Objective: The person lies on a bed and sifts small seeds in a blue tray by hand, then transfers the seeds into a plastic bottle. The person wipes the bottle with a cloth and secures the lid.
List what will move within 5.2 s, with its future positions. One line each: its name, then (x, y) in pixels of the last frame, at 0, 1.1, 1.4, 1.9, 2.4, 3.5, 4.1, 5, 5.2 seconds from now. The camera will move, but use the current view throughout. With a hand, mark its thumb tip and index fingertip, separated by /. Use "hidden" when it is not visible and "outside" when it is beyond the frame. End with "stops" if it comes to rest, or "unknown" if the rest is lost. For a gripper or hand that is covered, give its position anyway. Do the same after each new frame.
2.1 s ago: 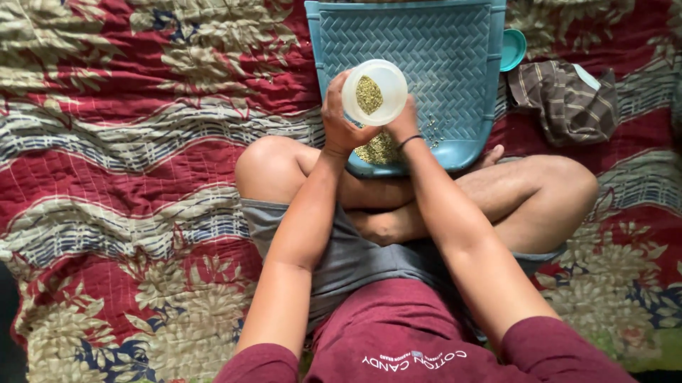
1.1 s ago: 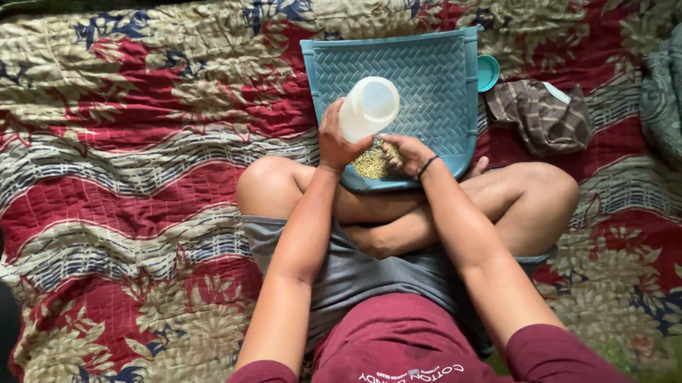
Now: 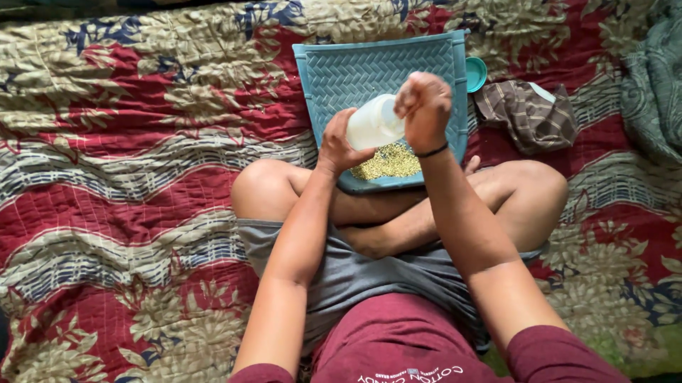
translucent plastic bottle: (375, 122) (309, 110) (313, 113) (330, 104) (349, 117) (357, 124) (358, 129) (351, 124) (346, 121)
small yellow-green seeds: (388, 163) (388, 163) (369, 172) (383, 157) (395, 162) (392, 156) (395, 115) (382, 168) (374, 169)
left hand: (373, 147)/(355, 110) (330, 126)/(291, 94) (331, 127)/(293, 95) (342, 128)/(304, 93) (350, 138)/(327, 103) (358, 148)/(332, 111) (356, 151)/(337, 115) (357, 146)/(330, 112) (357, 143)/(324, 109)
right hand: (419, 75)/(419, 99) (363, 115)/(383, 78) (349, 166)/(339, 128) (325, 168)/(323, 153) (401, 147)/(411, 143) (391, 129)/(389, 143) (414, 85)/(402, 98) (405, 133)/(405, 134) (392, 143)/(393, 145)

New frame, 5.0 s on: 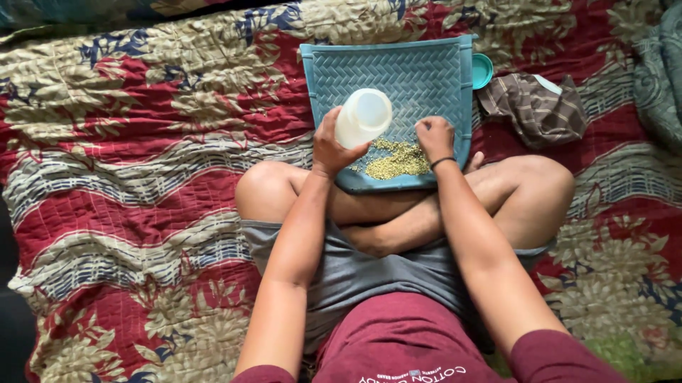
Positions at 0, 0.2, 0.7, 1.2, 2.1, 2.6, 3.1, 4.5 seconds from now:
small yellow-green seeds: (396, 162) (388, 163) (419, 164) (391, 163) (425, 134) (394, 114) (404, 167) (380, 178)
right hand: (418, 126)/(419, 127) (405, 136)/(407, 138) (358, 163)/(361, 153) (401, 173)/(407, 172) (429, 108)/(425, 113) (413, 82)/(394, 99) (428, 114)/(423, 122) (374, 182)/(379, 175)

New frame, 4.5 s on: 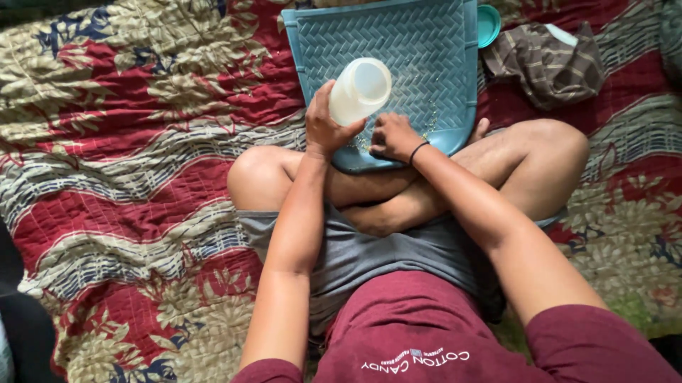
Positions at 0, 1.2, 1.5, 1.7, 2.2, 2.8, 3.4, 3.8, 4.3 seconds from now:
translucent plastic bottle: (359, 91) (366, 92) (368, 93) (365, 94) (366, 94) (356, 91) (345, 85) (341, 82) (329, 80)
small yellow-green seeds: (378, 147) (407, 127) (431, 75) (399, 71) (398, 139) stops
left hand: (365, 116)/(333, 81) (367, 118)/(339, 82) (364, 117)/(339, 81) (365, 117)/(340, 83) (368, 120)/(340, 84) (366, 115)/(331, 81) (360, 104)/(318, 75) (359, 102)/(315, 74) (352, 102)/(308, 74)
right hand: (372, 151)/(378, 143) (404, 98)/(399, 108) (442, 47)/(432, 53) (413, 42)/(397, 53) (437, 36)/(429, 49) (397, 114)/(405, 111) (384, 92)/(380, 99) (421, 51)/(404, 64) (351, 51)/(343, 53)

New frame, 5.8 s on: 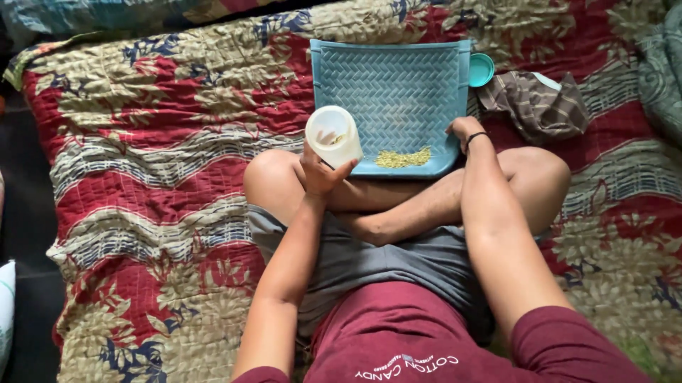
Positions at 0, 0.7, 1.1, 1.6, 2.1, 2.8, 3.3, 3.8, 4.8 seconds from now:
translucent plastic bottle: (334, 137) (322, 162) (358, 118) (377, 84) (378, 82) (385, 79) (386, 81) (386, 82) (346, 122)
blue plastic winnowing tray: (391, 106) (414, 22) outside outside outside outside outside outside (347, 42)
small yellow-green seeds: (404, 159) (370, 94) (402, 43) (413, 29) (405, 38) (409, 35) (402, 42) (382, 72) (348, 122)
left hand: (356, 159)/(327, 131) (347, 178)/(311, 153) (364, 146)/(332, 109) (381, 111)/(353, 74) (384, 104)/(356, 69) (394, 103)/(362, 68) (397, 103)/(366, 71) (396, 105)/(366, 73) (364, 142)/(336, 112)
right hand: (444, 127)/(450, 133) (420, 102)/(427, 84) (429, 65)/(452, 47) (439, 53)/(451, 48) (438, 56)/(451, 50) (443, 52)/(455, 45) (440, 51)/(456, 45) (439, 52)/(448, 50) (400, 88)/(416, 77)

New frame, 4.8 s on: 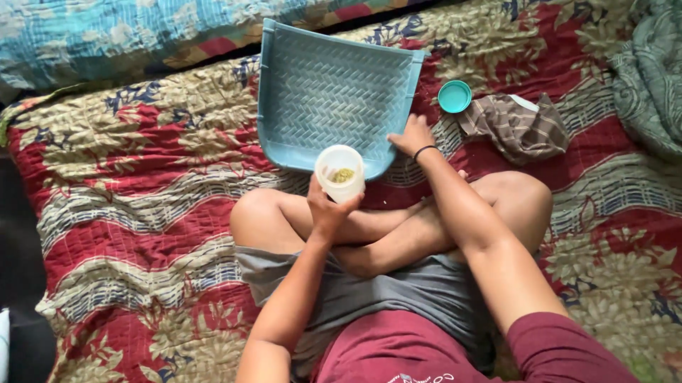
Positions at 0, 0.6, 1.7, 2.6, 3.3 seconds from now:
translucent plastic bottle: (340, 174) (341, 185) (359, 181) (359, 183) (321, 167)
blue plastic winnowing tray: (336, 101) (319, 101) stops
teal and orange bottle lid: (455, 96) (455, 96) (374, 172) (400, 173) (368, 138)
left hand: (360, 193)/(329, 165) (360, 201)/(324, 170) (366, 202)/(338, 168) (353, 199)/(315, 173) (312, 215)/(262, 168)
right hand: (391, 132)/(406, 122) (425, 101)/(448, 68) (383, 199)/(358, 168) (383, 191)/(384, 151) (355, 149)/(358, 119)

